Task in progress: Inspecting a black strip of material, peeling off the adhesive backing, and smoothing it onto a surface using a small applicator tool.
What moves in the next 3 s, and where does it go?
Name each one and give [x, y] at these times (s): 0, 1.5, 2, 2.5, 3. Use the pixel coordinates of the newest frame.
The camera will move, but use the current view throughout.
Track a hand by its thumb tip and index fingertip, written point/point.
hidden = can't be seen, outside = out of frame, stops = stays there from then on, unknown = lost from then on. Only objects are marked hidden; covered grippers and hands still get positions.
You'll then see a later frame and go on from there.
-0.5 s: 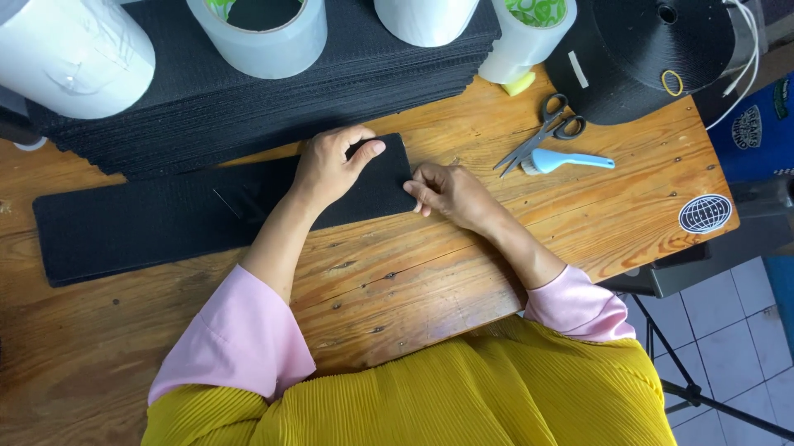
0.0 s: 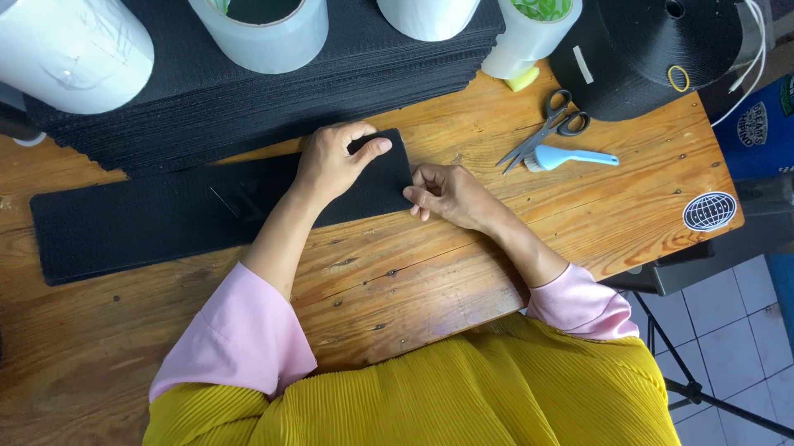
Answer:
right hand: [406, 197]/[412, 203] [405, 202]/[415, 204] [409, 206]/[416, 206] [414, 209]/[419, 206] [415, 208]/[427, 212]

